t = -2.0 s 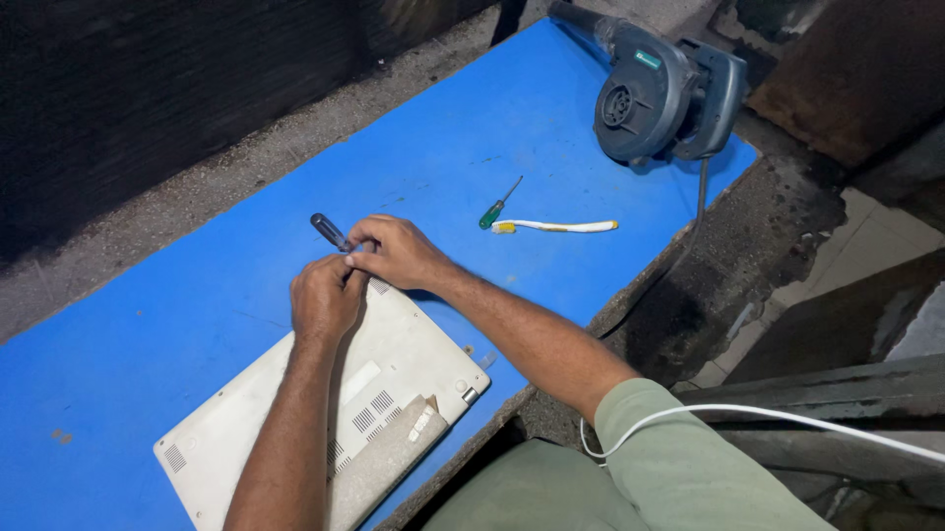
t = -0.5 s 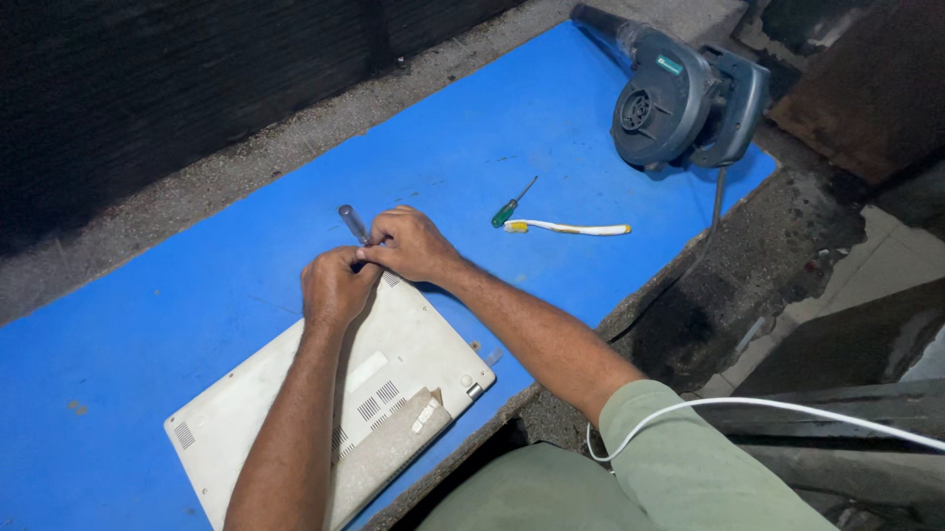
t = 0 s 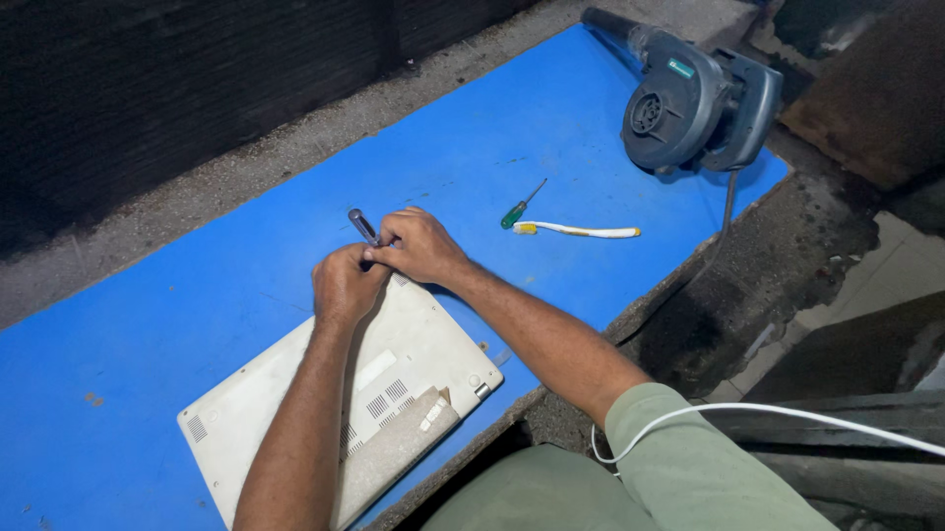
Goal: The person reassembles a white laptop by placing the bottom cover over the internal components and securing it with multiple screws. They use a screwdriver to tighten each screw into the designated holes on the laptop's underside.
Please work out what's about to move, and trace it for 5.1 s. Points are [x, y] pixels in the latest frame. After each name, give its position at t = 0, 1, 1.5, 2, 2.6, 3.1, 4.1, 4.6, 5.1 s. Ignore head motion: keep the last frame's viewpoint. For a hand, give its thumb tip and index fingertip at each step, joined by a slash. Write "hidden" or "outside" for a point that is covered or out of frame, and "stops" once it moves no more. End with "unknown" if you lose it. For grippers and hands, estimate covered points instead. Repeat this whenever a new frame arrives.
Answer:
black-handled screwdriver: [368, 233] [367, 236] [366, 233] [404, 224] [407, 221] [406, 221] [370, 218] [354, 252] [352, 250]
left hand: [387, 263]/[377, 262] [394, 269]/[380, 263] [387, 269]/[377, 259] [308, 276]/[293, 257] outside [5, 519]/outside [156, 345]/[150, 329] [291, 278]/[306, 282] [301, 280]/[318, 288]
right hand: [374, 257]/[394, 247] [372, 259]/[371, 238] [368, 253]/[376, 234] [388, 240]/[389, 226] [395, 234]/[401, 225] [395, 237]/[402, 227] [363, 231]/[372, 206] [344, 264]/[352, 239] [341, 266]/[349, 240]

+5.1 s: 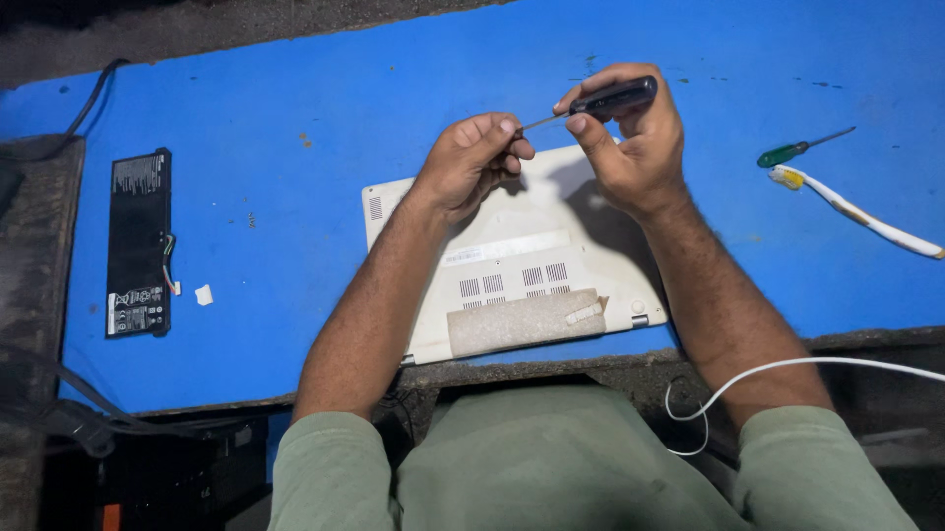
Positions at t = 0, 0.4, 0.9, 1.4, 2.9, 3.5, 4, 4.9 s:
black-handled screwdriver: [591, 105] [588, 97] [580, 111] [551, 114] [544, 117] [514, 111] [520, 109] [537, 117]
left hand: [508, 118]/[520, 134] [513, 126]/[523, 141] [507, 130]/[520, 145] [500, 163]/[526, 160] [513, 163]/[519, 162] [508, 155]/[510, 148] [518, 159]/[523, 150] [525, 159]/[527, 164]
right hand: [570, 120]/[594, 91] [570, 107]/[590, 81] [562, 123]/[579, 95] [540, 132]/[547, 108] [512, 140]/[539, 109] [497, 142]/[523, 120] [505, 145]/[522, 117] [518, 139]/[543, 123]

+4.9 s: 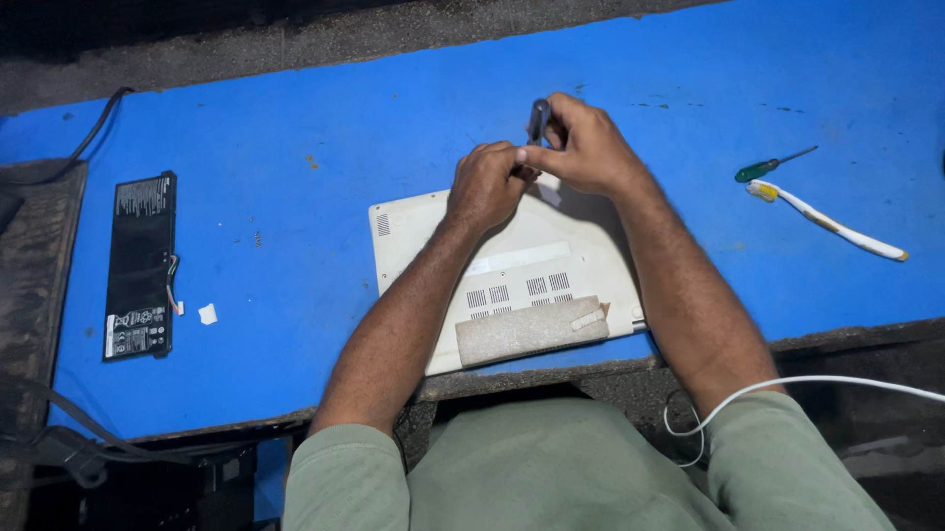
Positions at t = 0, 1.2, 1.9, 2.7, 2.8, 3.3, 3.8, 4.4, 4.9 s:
black-handled screwdriver: [537, 130] [545, 131] [543, 136] [540, 145] [541, 145] [560, 136] [540, 181] [611, 267] [636, 297]
left hand: [524, 169]/[526, 174] [532, 172]/[533, 174] [531, 173]/[532, 180] [496, 182]/[492, 160] [431, 174]/[424, 155] [244, 233]/[248, 224] [318, 213]/[311, 208] [525, 270]/[519, 263] [533, 292]/[530, 284]
right hand: [521, 149]/[542, 136] [536, 149]/[531, 128] [539, 152]/[535, 134] [522, 160]/[537, 149] [524, 158]/[541, 153] [545, 143]/[552, 132] [520, 193]/[525, 186] [585, 271]/[593, 253] [603, 309]/[616, 283]

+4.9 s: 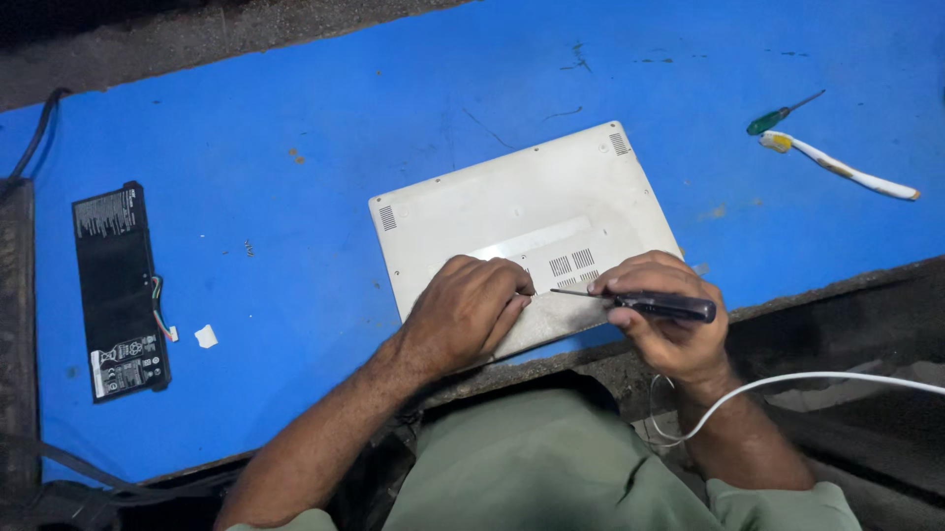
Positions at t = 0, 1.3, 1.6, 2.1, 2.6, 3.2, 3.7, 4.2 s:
black-handled screwdriver: [638, 301] [673, 260] [663, 270] [605, 321] [509, 337] [370, 268] [361, 265] [334, 282]
tiny screw: hidden [590, 254] [577, 258] [516, 323] [451, 346] hidden hidden hidden
left hand: [525, 302]/[520, 294] [580, 267]/[582, 260] [571, 277]/[569, 265] [505, 325]/[511, 320] [437, 351]/[449, 342] [358, 315]/[368, 300] [344, 311]/[361, 296] [356, 304]/[354, 295]
right hand: [604, 317]/[615, 288] [666, 273]/[663, 241] [648, 281]/[649, 251] [571, 337]/[575, 298] [482, 359]/[476, 331] [357, 298]/[362, 278] [363, 292]/[372, 275] [322, 315]/[327, 264]

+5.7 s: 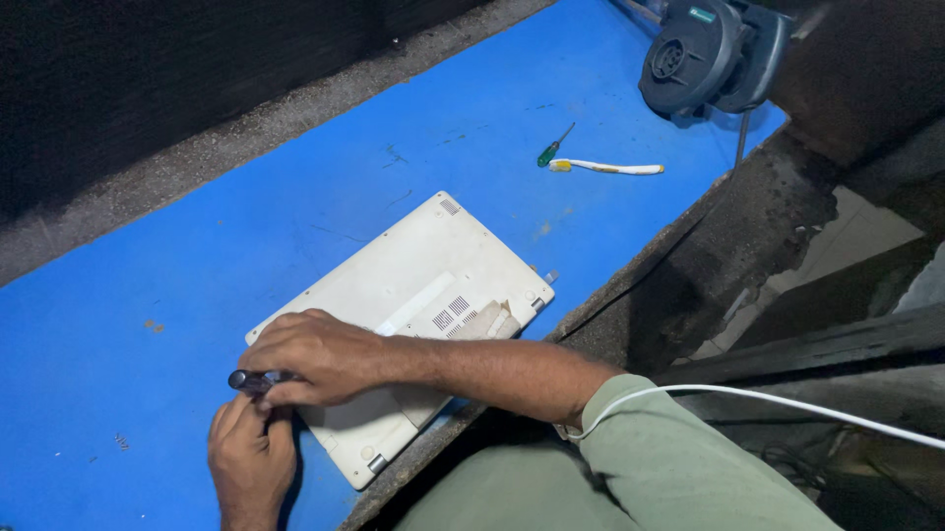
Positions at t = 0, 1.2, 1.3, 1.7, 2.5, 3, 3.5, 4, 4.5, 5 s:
black-handled screwdriver: [257, 382] [281, 372] [290, 367] [292, 366] [278, 368] [336, 315] [462, 263] [471, 270] [439, 273] [394, 298]
tiny screw: hidden hidden hidden hidden hidden hidden [371, 325] [403, 308] [402, 315] hidden
left hand: [276, 407]/[273, 394] [294, 405]/[298, 388] [290, 409]/[297, 390] [290, 408]/[299, 393] [91, 467]/[75, 459] [98, 443]/[108, 442] [365, 325]/[370, 319] [391, 311]/[399, 306] [396, 323]/[400, 317] [378, 358]/[391, 333]
right hand: [256, 418]/[234, 376] [288, 403]/[282, 379] [288, 390]/[306, 363] [292, 395]/[302, 365] [282, 393]/[295, 374] [323, 342]/[321, 325] [446, 288]/[440, 269] [458, 292]/[449, 276] [435, 301]/[421, 289] [405, 317]/[395, 311]

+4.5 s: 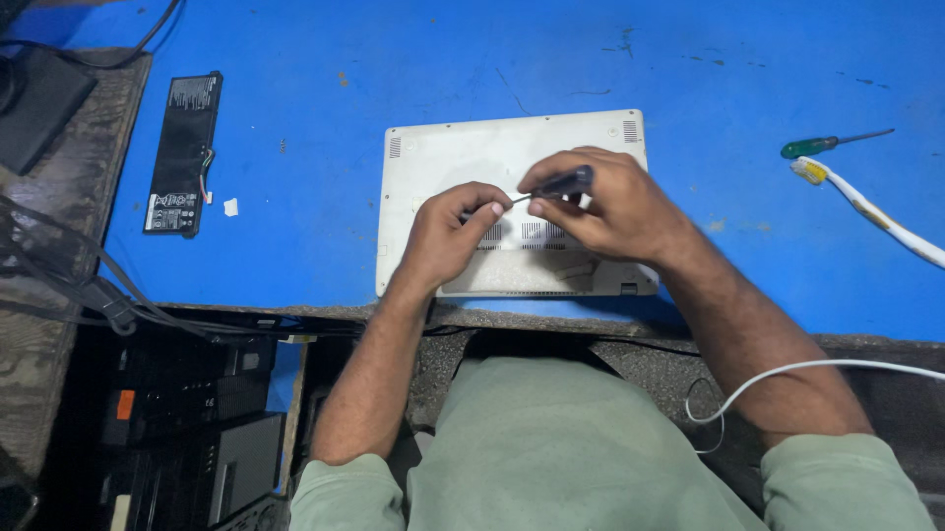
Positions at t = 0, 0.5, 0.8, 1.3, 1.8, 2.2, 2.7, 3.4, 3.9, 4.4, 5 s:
black-handled screwdriver: [555, 186] [512, 184] [499, 176] [505, 171] [506, 179] [500, 189] [488, 186] [481, 193] [488, 199] [480, 198] [483, 192]
left hand: [497, 208]/[506, 206] [473, 229]/[498, 215] [477, 224]/[495, 215] [500, 211]/[500, 206] [495, 211]/[503, 209] [500, 214]/[500, 208] [487, 218]/[490, 218] [485, 225]/[483, 227] [483, 224]/[488, 218] [484, 224]/[485, 225] [485, 219]/[484, 225]
right hand: [529, 211]/[527, 191] [509, 208]/[506, 197] [503, 201]/[513, 189] [490, 200]/[510, 185] [490, 203]/[521, 185] [486, 216]/[511, 187] [480, 215]/[492, 193] [469, 227]/[481, 200] [479, 230]/[501, 199] [473, 227]/[489, 204] [473, 218]/[489, 196]

